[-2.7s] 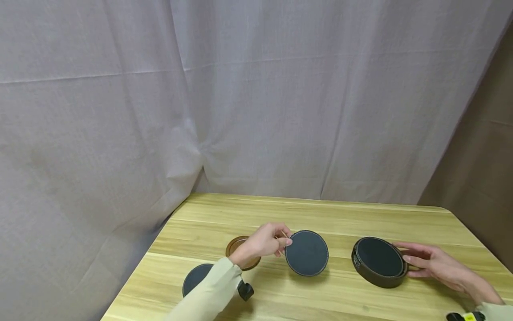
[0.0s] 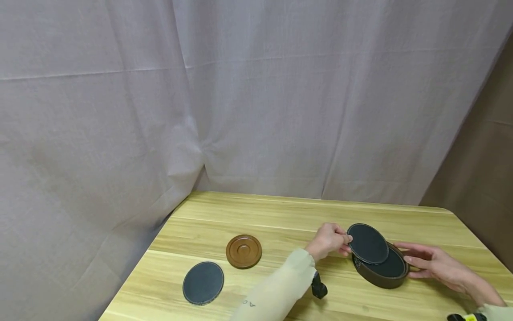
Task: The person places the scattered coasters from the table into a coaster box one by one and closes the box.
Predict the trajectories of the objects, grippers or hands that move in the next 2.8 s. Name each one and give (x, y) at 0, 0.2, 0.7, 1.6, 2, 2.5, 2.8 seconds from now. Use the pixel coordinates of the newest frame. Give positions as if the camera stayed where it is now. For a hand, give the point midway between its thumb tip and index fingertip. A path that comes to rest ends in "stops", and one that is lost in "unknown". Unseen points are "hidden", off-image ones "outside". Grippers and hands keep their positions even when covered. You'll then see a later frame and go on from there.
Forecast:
round black coaster: (367, 243) (371, 246) (381, 256) stops
left hand: (357, 238) (361, 238) (370, 247) (354, 245) (339, 243) (324, 242) (317, 244)

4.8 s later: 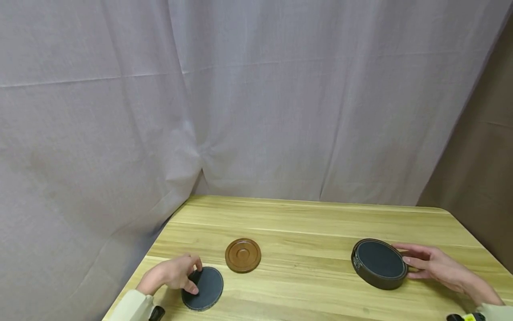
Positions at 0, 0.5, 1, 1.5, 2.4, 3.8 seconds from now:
round black coaster: (203, 288) (204, 287) (204, 286) (209, 285) (235, 265) (285, 238)
left hand: (208, 279) (205, 278) (206, 274) (211, 265) (236, 246) (282, 222)

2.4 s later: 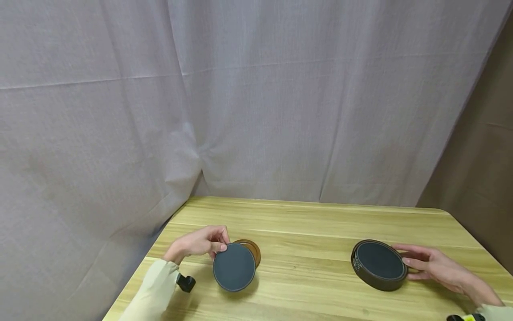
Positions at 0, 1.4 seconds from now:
round black coaster: (234, 267) (285, 239)
left hand: (236, 247) (281, 223)

